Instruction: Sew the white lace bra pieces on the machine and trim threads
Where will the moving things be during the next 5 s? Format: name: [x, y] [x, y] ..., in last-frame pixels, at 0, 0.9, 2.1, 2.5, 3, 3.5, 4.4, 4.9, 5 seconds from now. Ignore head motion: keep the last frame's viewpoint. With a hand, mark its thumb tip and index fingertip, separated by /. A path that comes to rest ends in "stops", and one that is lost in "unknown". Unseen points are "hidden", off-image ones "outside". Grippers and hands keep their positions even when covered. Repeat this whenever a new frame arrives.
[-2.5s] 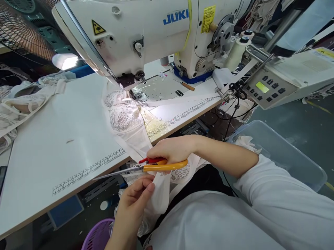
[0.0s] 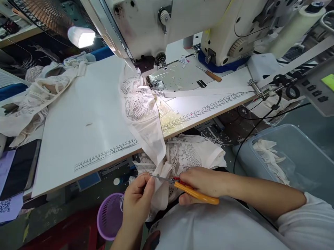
red and orange handled scissors: [178, 185] [172, 177] [183, 183] [186, 180] [187, 181] [190, 185] [199, 173] [187, 170] [186, 170]
white lace bra: [162, 193] [167, 197] [165, 200] [160, 200] [161, 208] [160, 201] [174, 197] [173, 202] [172, 205]
left hand: [154, 179]/[153, 191] [165, 181]/[159, 179] [153, 194]/[160, 189] [135, 195]/[139, 188] [125, 221]/[135, 242] [133, 198]/[130, 197] [159, 185]/[150, 169] [167, 184]/[171, 181] [165, 184]/[173, 192]
right hand: [178, 208]/[189, 193] [168, 188]/[169, 177] [186, 192]/[187, 183] [189, 190]/[191, 181] [192, 192]/[192, 183] [196, 194]/[193, 187] [188, 182]/[195, 176] [169, 186]/[175, 176] [168, 183]/[174, 175]

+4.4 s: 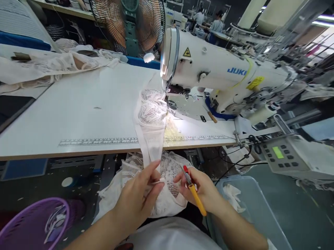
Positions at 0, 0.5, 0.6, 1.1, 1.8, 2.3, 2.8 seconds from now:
red and orange handled scissors: [190, 185] [185, 175] [185, 175] [176, 183] [177, 184] [180, 183] [169, 215]
white lace bra: [167, 198] [165, 202] [164, 204] [154, 205] [155, 207] [154, 207] [140, 205]
left hand: [157, 182]/[162, 162] [164, 184]/[166, 184] [164, 182]/[165, 194] [160, 175]/[154, 189] [161, 173]/[152, 184] [159, 173]/[150, 185] [144, 174]/[143, 177]
right hand: [179, 190]/[185, 187] [165, 185]/[174, 178] [165, 183]/[173, 177] [182, 200]/[177, 192] [175, 202]/[184, 192] [171, 192]/[184, 190] [171, 215]/[169, 209]

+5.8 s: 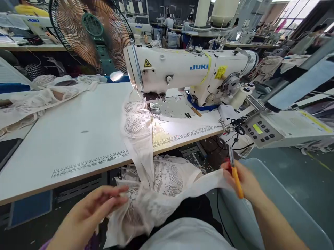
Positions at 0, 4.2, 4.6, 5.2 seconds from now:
red and orange handled scissors: [234, 169] [150, 188] [140, 218] [140, 184]
white lace bra: [138, 126] [134, 225] [116, 248] [150, 206]
right hand: [221, 173]/[224, 173] [159, 189]/[154, 187] [155, 208]/[152, 208] [152, 188]/[155, 184]

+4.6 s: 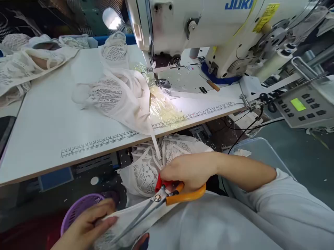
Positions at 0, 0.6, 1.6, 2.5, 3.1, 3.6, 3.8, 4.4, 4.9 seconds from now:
red and orange handled scissors: [162, 197] [159, 165] [155, 164] [182, 182] [192, 165] [178, 161] [197, 152] [179, 174] [182, 170]
white lace bra: [138, 219] [168, 184] [171, 187] [162, 189] [164, 181] [173, 183] [174, 175] [172, 190] [159, 190]
left hand: [122, 216]/[120, 225] [162, 177]/[162, 181] [167, 174]/[164, 171] [160, 171]/[156, 176] [159, 170]/[155, 173] [170, 170]/[166, 166] [157, 175]/[160, 175] [167, 175]/[170, 182] [128, 193]/[136, 186]
right hand: [175, 188]/[173, 188] [170, 169]/[174, 165] [165, 167]/[170, 161] [180, 206]/[190, 189] [182, 181]/[193, 175] [173, 176]/[178, 167] [193, 161]/[195, 157] [184, 178]/[182, 171] [186, 176]/[188, 172]

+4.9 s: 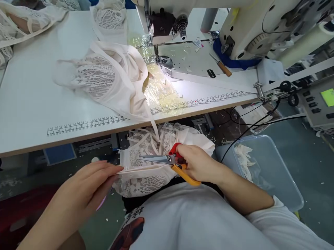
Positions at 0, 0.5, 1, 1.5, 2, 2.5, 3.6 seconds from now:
red and orange handled scissors: [173, 162] [192, 178] [191, 146] [193, 149] [192, 147] [188, 103] [193, 87]
white lace bra: [146, 179] [147, 183] [173, 177] [170, 177] [172, 178] [171, 174] [145, 172]
left hand: [113, 179]/[123, 172] [129, 165]/[132, 164] [165, 156]/[167, 133] [166, 155]/[168, 172] [166, 154]/[163, 173] [156, 157]/[163, 161] unknown
right hand: [178, 167]/[180, 163] [184, 186]/[189, 180] [172, 158]/[177, 151] [171, 157]/[178, 152] [170, 156]/[178, 150] [190, 109]/[195, 107] [160, 175]/[162, 171]

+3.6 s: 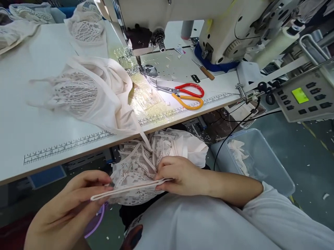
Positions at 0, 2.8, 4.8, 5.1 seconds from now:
white lace bra: [138, 191] hidden [153, 186] [165, 184]

